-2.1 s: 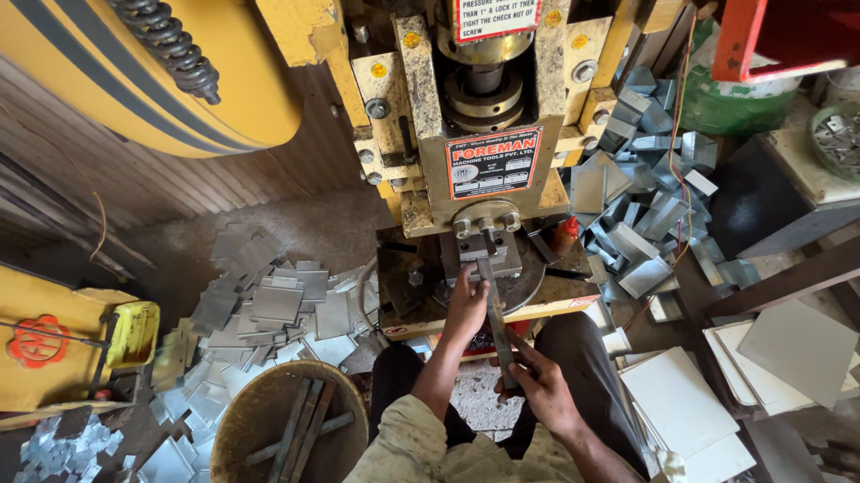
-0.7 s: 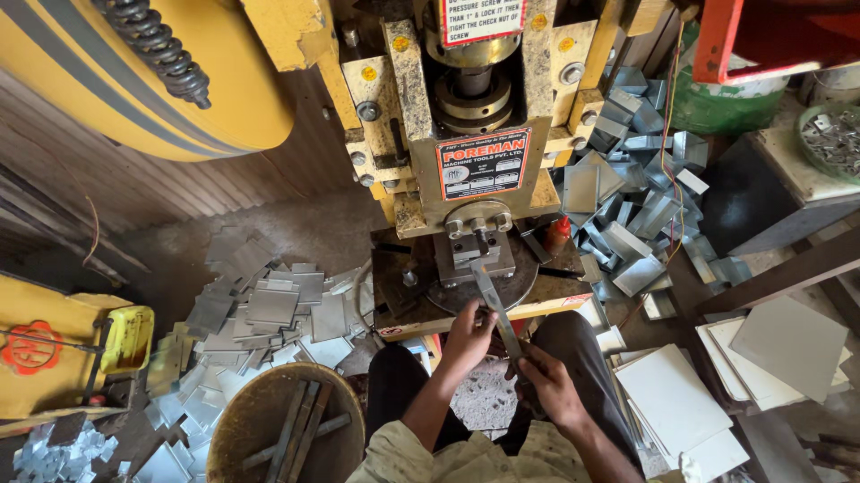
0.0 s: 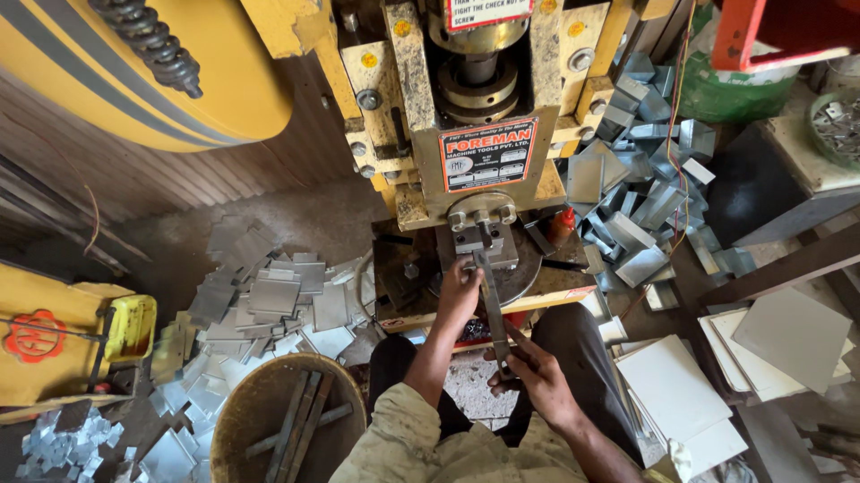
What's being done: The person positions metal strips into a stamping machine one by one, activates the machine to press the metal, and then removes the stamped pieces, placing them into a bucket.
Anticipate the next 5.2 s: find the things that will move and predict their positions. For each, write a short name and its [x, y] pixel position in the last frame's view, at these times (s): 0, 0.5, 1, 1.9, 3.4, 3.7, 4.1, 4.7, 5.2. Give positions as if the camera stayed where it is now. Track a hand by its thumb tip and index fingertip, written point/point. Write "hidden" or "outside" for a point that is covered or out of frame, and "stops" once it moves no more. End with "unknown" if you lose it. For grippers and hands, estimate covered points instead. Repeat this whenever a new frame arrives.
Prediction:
gray metal strip: [286, 425] [286, 425] [286, 425] [293, 416] [497, 307] [492, 313] [494, 315] [495, 316] [548, 358]
left hand: [484, 268]/[480, 262] [485, 267]/[482, 261] [489, 285]/[490, 291] [319, 425]/[289, 416] [494, 291]/[494, 301] [483, 268]/[479, 262] [484, 270]/[479, 260] [486, 269]/[478, 260] [511, 361]/[526, 355]
right hand: [512, 357]/[507, 324] [512, 356]/[506, 323] [509, 364]/[499, 337] [510, 374]/[495, 366] [513, 351]/[514, 317] [504, 354]/[504, 317] [508, 355]/[507, 318] [509, 352]/[505, 322] [584, 341]/[551, 370]

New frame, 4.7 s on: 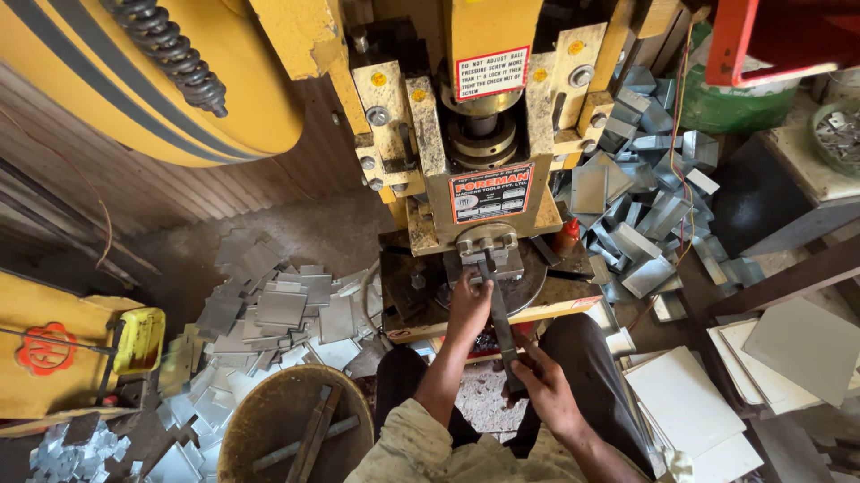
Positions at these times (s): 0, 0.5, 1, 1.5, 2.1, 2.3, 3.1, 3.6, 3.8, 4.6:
gray metal strip: [501, 329] [553, 370] [502, 322] [497, 324] [497, 324] [500, 323] hidden hidden hidden hidden
rusty metal strip with shiny tip: [308, 435] [308, 435] [308, 435] [308, 435] [308, 435] [308, 435] [308, 435] [298, 442] [299, 443] [507, 333]
left hand: [492, 281]/[484, 272] [517, 373]/[532, 367] [500, 317]/[494, 308] [491, 275]/[480, 267] [489, 277]/[480, 269] [491, 276]/[481, 266] [335, 482]/[326, 466] [317, 447]/[301, 438] [304, 433]/[291, 426] [498, 315]/[496, 315]
right hand: [515, 364]/[511, 334] [590, 353]/[557, 382] [524, 364]/[519, 337] [510, 365]/[510, 328] [511, 364]/[508, 328] [514, 361]/[512, 325] [511, 396]/[498, 383] [503, 393]/[492, 385] [521, 395]/[508, 385] [520, 364]/[517, 352]

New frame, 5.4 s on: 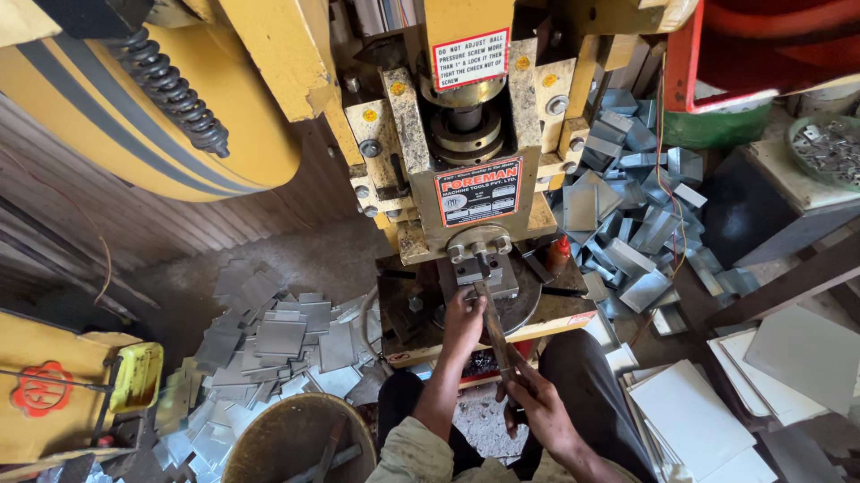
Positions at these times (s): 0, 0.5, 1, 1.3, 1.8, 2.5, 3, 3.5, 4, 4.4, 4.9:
rusty metal strip with shiny tip: [500, 346] [499, 345] [505, 359] [531, 385] [510, 345] [501, 344] [502, 344] [377, 445] hidden hidden hidden
rusty metal strip: [329, 452] [329, 452] [329, 452] [329, 452] [329, 452] [329, 452] [329, 452] [330, 455] [331, 457] [308, 439] [502, 348]
left hand: [487, 297]/[484, 299] [487, 296]/[485, 293] [503, 316]/[501, 300] [533, 400]/[537, 380] [496, 326]/[492, 325] [486, 293]/[482, 290] [487, 291]/[488, 288] [384, 453]/[378, 436] [349, 464]/[331, 447] [324, 430]/[312, 421] [499, 332]/[497, 330]
right hand: [511, 384]/[512, 346] [513, 383]/[513, 347] [511, 373]/[499, 371] [594, 358]/[547, 379] [528, 378]/[521, 347] [514, 377]/[505, 356] [518, 373]/[510, 352] [522, 417]/[510, 407] [511, 403]/[500, 398] [532, 404]/[520, 401] [522, 383]/[515, 356]

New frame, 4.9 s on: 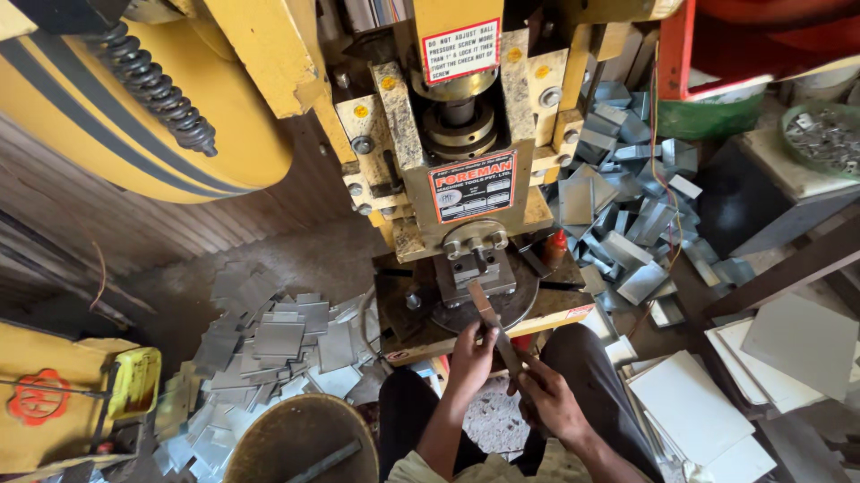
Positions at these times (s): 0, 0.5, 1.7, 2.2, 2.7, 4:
left hand: [498, 325]/[497, 323] [486, 292]/[483, 287] [487, 289]/[473, 283] [509, 338]/[502, 334] [488, 290]/[486, 302] [493, 313]/[495, 317]
right hand: [522, 376]/[515, 349] [514, 374]/[512, 339] [513, 360]/[500, 364] [539, 367]/[523, 353] [518, 379]/[507, 349] [521, 380]/[498, 390]

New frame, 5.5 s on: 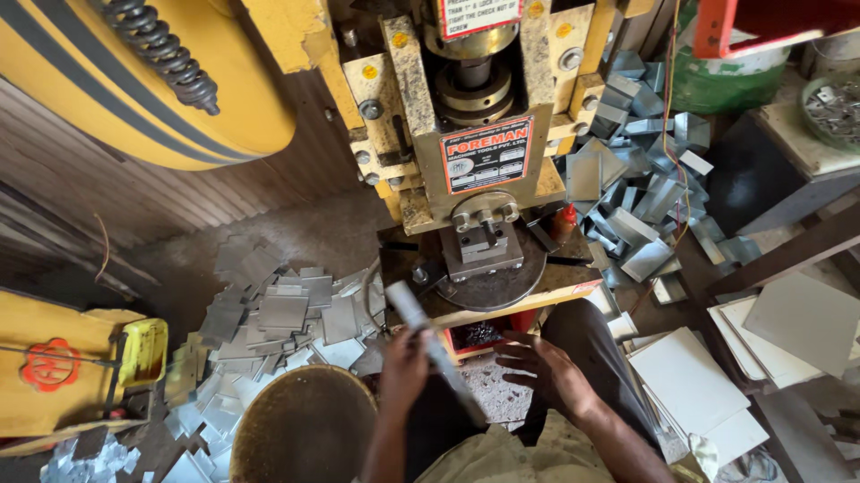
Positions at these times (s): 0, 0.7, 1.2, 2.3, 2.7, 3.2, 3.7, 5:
gray metal strip: [437, 353] [500, 346] [512, 329] [502, 313] [501, 311] [503, 316] [507, 321] [517, 367]
left hand: [428, 337]/[434, 330] [488, 319]/[494, 321] [496, 302]/[505, 306] [485, 265]/[488, 262] [488, 264]/[490, 259] [485, 266]/[488, 268] [494, 287]/[493, 280] [535, 389]/[541, 352]
right hand: [539, 338]/[506, 334] [590, 387]/[598, 314] [527, 369]/[517, 347] [517, 351]/[510, 318] [517, 349]/[511, 316] [519, 348]/[510, 316] [520, 369]/[512, 369] [561, 420]/[541, 406]

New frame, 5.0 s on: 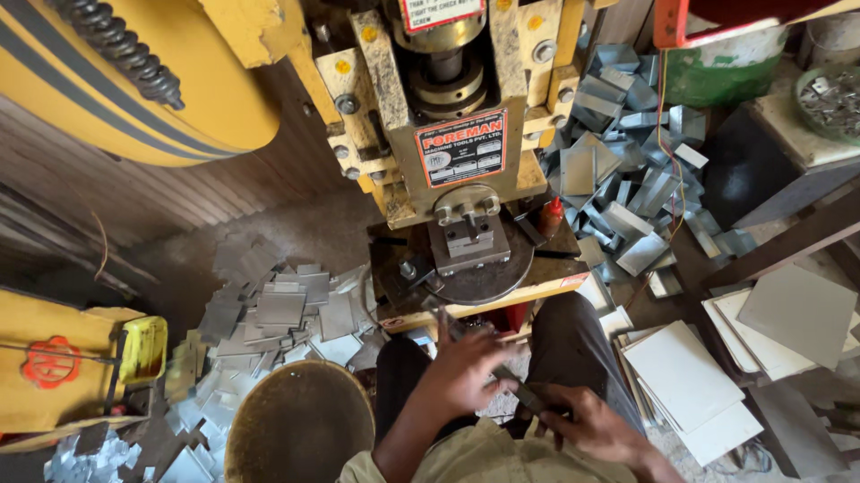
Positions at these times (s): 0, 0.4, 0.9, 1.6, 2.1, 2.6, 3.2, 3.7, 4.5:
gray metal strip: [492, 364] [482, 323] [506, 317] [485, 317] [488, 313] [488, 312] [485, 325] [404, 380] hidden
left hand: [513, 387]/[519, 350] [468, 310]/[470, 312] [497, 308]/[496, 311] [472, 269]/[471, 275] [477, 268]/[472, 265] [478, 264]/[476, 265] [480, 295]/[479, 292] [397, 363]/[395, 345] outside/[313, 478]
right hand: [540, 418]/[522, 404] [536, 344]/[528, 330] [538, 355]/[528, 334] [501, 365]/[497, 323] [507, 362]/[501, 328] [507, 358]/[504, 325] [501, 389]/[494, 349] [467, 400]/[457, 380] [424, 420]/[410, 402]

